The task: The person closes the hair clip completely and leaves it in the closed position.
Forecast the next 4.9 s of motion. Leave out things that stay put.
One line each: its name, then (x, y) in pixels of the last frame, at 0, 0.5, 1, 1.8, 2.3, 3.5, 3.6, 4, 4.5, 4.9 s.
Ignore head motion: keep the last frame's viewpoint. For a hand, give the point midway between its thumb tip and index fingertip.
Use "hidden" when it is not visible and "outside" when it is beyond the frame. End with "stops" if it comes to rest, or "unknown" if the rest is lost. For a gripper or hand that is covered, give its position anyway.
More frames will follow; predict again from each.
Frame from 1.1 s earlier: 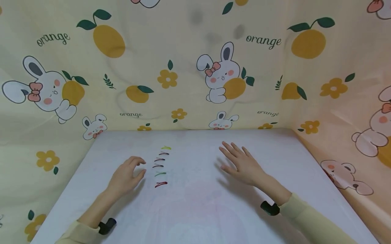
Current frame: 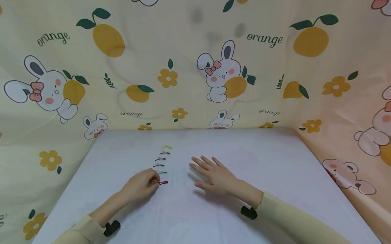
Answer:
red snap hair clip: (162, 183) (163, 183) (162, 184) (164, 175) (170, 173) (187, 160) (189, 158) (195, 153) (200, 148) (202, 146)
left hand: (162, 183) (161, 184) (161, 184) (163, 177) (169, 173) (187, 162) (189, 160) (196, 154) (202, 148) (204, 147)
right hand: (196, 174) (186, 177) (177, 180) (176, 177) (178, 175) (194, 159) (196, 158) (202, 153) (207, 148) (209, 146)

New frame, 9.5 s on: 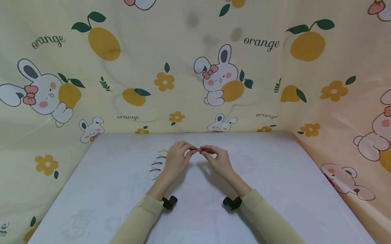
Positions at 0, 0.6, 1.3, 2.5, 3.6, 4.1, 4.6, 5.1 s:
left hand: (200, 150) (200, 147) (197, 148) (197, 149) (187, 149) (174, 156) (163, 166) (159, 173)
right hand: (204, 150) (205, 147) (203, 149) (203, 150) (204, 146) (196, 151) (185, 160) (176, 166)

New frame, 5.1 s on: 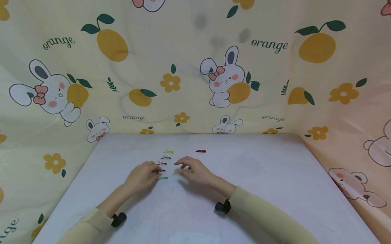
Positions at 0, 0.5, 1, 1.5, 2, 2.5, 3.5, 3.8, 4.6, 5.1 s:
green snap hair clip: (162, 178) (162, 178) (164, 178) (163, 176) (167, 171) (175, 166) (199, 152) (204, 150) (205, 152) (204, 154)
left hand: (164, 174) (164, 178) (164, 178) (164, 176) (168, 172) (176, 165) (200, 151) (205, 150) (205, 151) (203, 153)
right hand: (181, 167) (175, 172) (171, 176) (169, 177) (174, 172) (182, 166) (207, 153) (212, 150) (213, 151) (211, 154)

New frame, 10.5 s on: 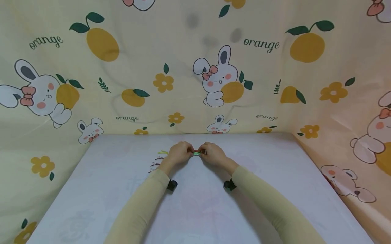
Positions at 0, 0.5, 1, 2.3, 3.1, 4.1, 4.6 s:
left hand: (197, 154) (197, 154) (197, 154) (182, 151) (162, 161) (155, 171) (156, 171)
right hand: (203, 154) (203, 154) (203, 154) (200, 148) (186, 156) (169, 165) (164, 168)

